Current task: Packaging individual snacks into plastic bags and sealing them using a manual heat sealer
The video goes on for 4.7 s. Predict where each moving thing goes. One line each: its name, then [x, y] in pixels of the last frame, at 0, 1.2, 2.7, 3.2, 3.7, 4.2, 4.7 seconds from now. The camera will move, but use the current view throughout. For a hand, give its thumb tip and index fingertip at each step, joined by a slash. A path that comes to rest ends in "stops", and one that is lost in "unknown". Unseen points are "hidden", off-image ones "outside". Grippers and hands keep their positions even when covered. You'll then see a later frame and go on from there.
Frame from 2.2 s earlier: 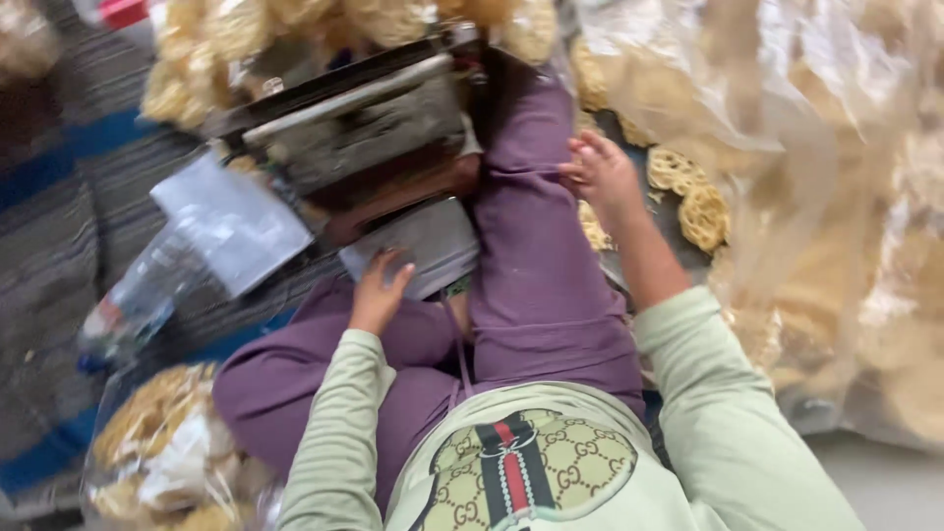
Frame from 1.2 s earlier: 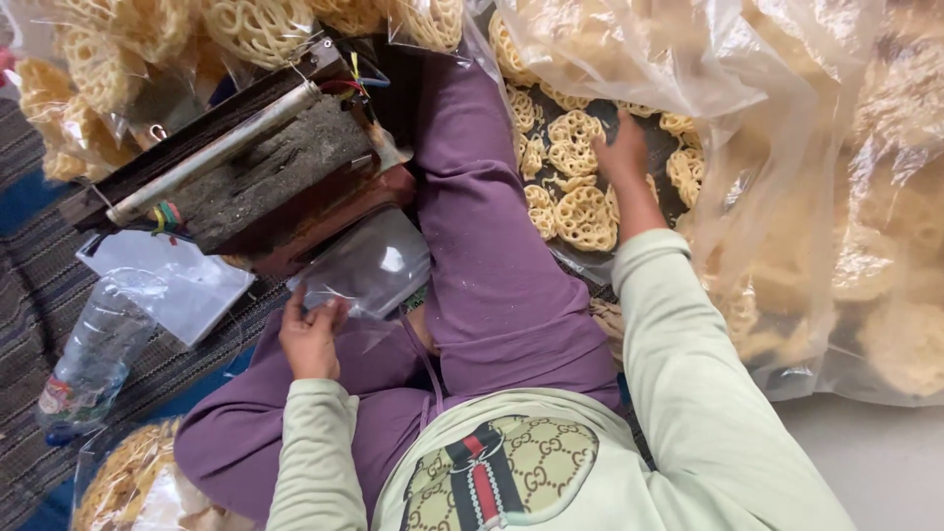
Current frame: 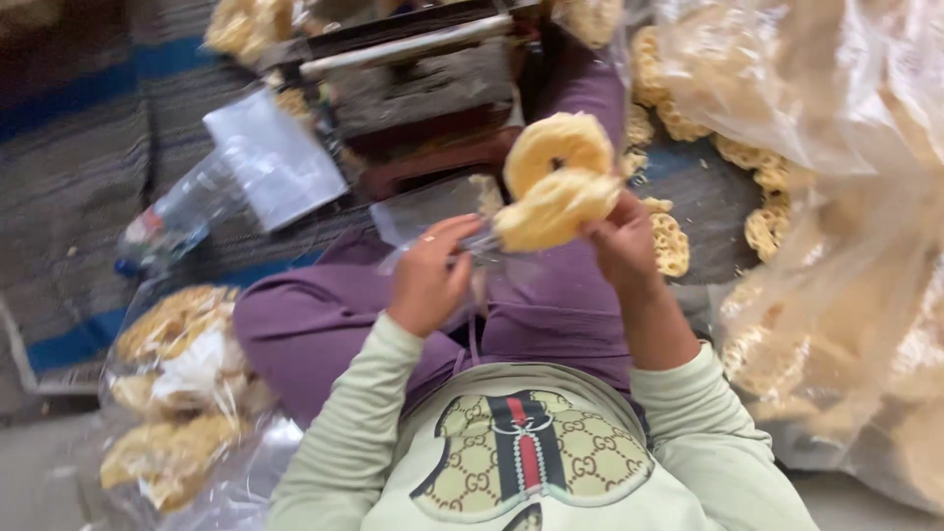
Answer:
small clear plastic bag: [469, 268] [434, 304] [466, 278] [459, 262] [452, 140] [442, 124] [441, 129]
pair of round lattice crackers: [561, 183] [444, 292] [464, 295] [458, 265] [453, 142] [445, 133] [443, 140]
left hand: [466, 257]/[481, 224] [439, 304]/[410, 232] [417, 264]/[417, 252] [382, 235]/[389, 223] [392, 141]/[393, 139] [378, 79]/[376, 83] [373, 86]/[372, 89]
right hand: [578, 225]/[591, 192] [470, 305]/[463, 304] [549, 247]/[538, 239] [537, 221]/[528, 219] [499, 106]/[496, 101] [481, 44]/[485, 48] [484, 54]/[487, 59]

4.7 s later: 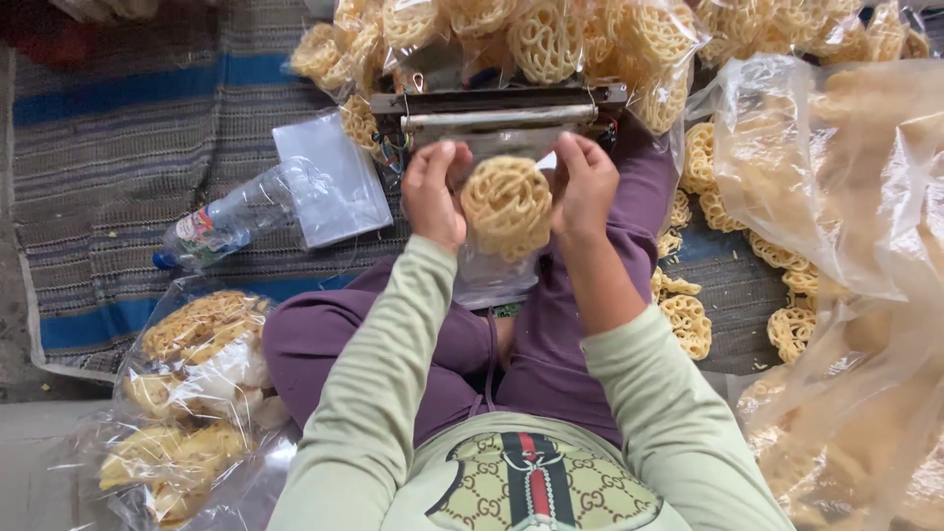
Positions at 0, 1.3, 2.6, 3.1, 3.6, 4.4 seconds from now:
small clear plastic bag: [506, 195] [521, 333] hidden hidden hidden hidden
pair of round lattice crackers: [506, 205] [522, 340] hidden hidden hidden hidden
small clear plastic bag: hidden hidden [487, 260] [480, 263] [481, 306] [513, 278]
large clear plastic sack of crackers: [844, 288] [844, 288] [844, 288] [844, 288] [844, 288] outside
left hand: [451, 147]/[450, 149] [518, 401]/[462, 259] [467, 283]/[451, 242] [451, 274]/[425, 243] [457, 283]/[459, 273] [471, 270]/[468, 269]
right hand: [559, 136]/[561, 140] [536, 378]/[553, 296] [670, 433]/[693, 426] [673, 366]/[676, 359] [680, 301]/[687, 276] [765, 352]/[789, 332]

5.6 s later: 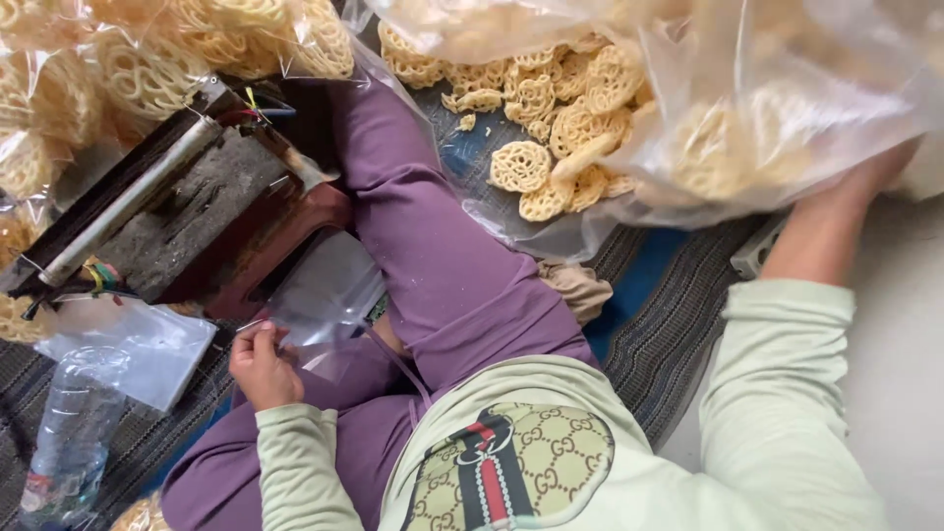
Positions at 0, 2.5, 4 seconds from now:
small clear plastic bag: [317, 317] [362, 285] [391, 316]
large clear plastic sack of crackers: [737, 96] [728, 107] [696, 104]
left hand: [268, 325]/[265, 330] [337, 287]/[334, 289] [322, 315]/[297, 313]
right hand: [860, 133]/[848, 124] [566, 229]/[572, 216] [551, 161]/[564, 122]

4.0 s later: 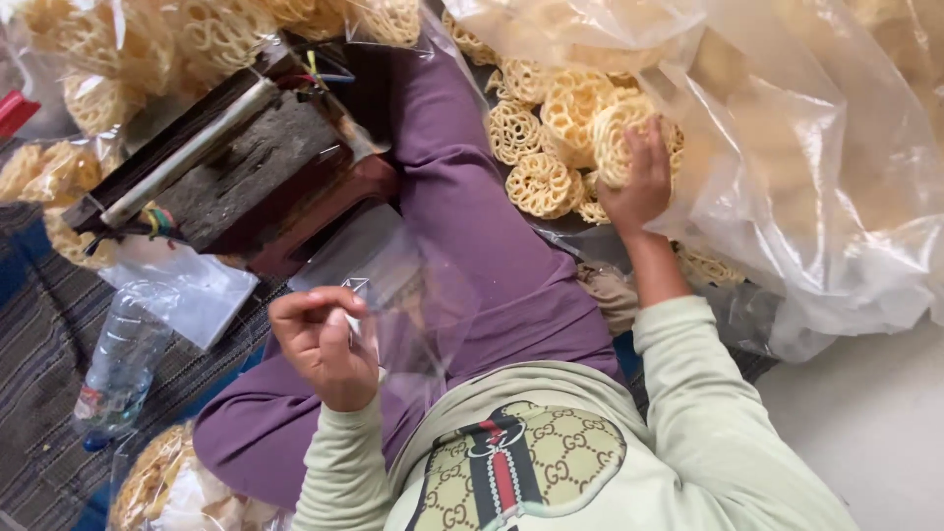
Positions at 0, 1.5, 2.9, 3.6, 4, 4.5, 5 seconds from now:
small clear plastic bag: [413, 317] [477, 335] [465, 343] [469, 347] [467, 353] [453, 341] [463, 350]
round lattice cracker: [625, 140] [486, 359] [466, 352] [464, 358] [463, 364] [457, 359] [466, 370]
round lattice cracker: hidden [585, 125] [464, 339] [473, 335] [469, 347] [458, 346] [467, 356]
left hand: [347, 305]/[323, 301] [465, 388]/[477, 355] [468, 371]/[456, 311] [454, 336]/[459, 302] [440, 312]/[456, 280] [434, 330]/[444, 306] [443, 338]/[460, 305]
right hand: [606, 165]/[627, 126] [561, 191]/[543, 161] [456, 315]/[446, 300] [468, 315]/[462, 305] [463, 325]/[461, 320] [593, 278]/[589, 275] [599, 287]/[594, 273]

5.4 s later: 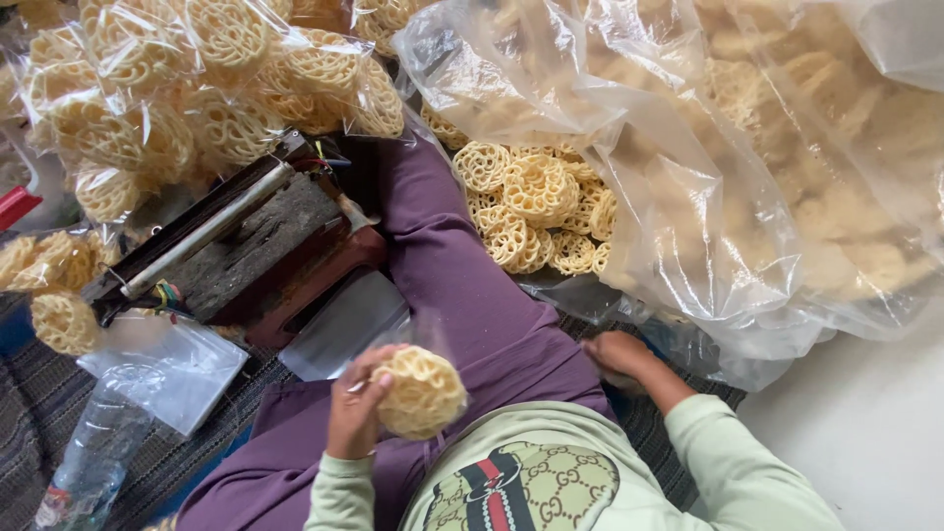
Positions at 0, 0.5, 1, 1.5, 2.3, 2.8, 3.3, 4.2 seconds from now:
small clear plastic bag: [417, 381] [366, 368] [405, 375] [398, 379] [362, 345] [276, 275] [280, 264] [312, 406]
round lattice cracker: [419, 398] [374, 389] [408, 394] [402, 399] [364, 349] [289, 290] [292, 281] [314, 420]
round lattice cracker: [419, 386] [372, 374] [407, 377] [399, 384] [360, 343] [283, 279] [285, 268] [311, 407]
left hand: [391, 376]/[395, 354] [346, 377]/[313, 328] [393, 379]/[369, 334] [339, 386]/[358, 348] [301, 366]/[292, 346] [195, 271]/[203, 273] [194, 263]/[195, 266] [245, 421]/[251, 420]
right hand: [583, 336]/[587, 349] [454, 126]/[439, 95] [427, 340]/[412, 335] [436, 339]/[433, 332] [416, 318]/[404, 317] [283, 197]/[281, 196] [282, 187]/[286, 193] [350, 332]/[348, 315]

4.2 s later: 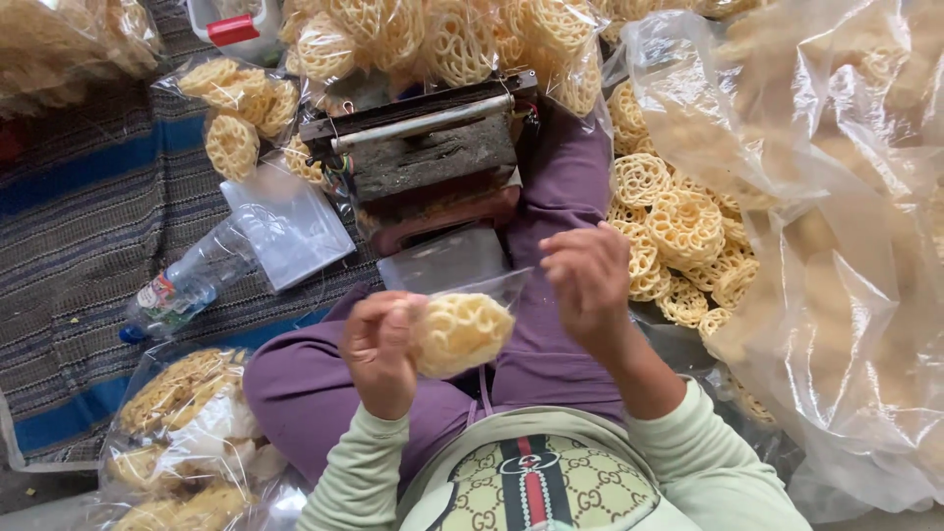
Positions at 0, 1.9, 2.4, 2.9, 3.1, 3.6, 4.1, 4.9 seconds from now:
round lattice cracker: [686, 227] [686, 227] [686, 227] [685, 219] [680, 220] [673, 214] [713, 235] [556, 259]
small clear plastic bag: hidden [462, 254] [462, 254] [462, 254] [462, 254] [458, 264] [458, 263] [471, 310]
right hand: [544, 279]/[537, 262] [644, 238]/[641, 217] [713, 232]/[725, 220] [707, 223]/[734, 214] [692, 224]/[724, 214] [679, 223]/[705, 219] [719, 237]/[743, 234] [593, 247]/[589, 222]

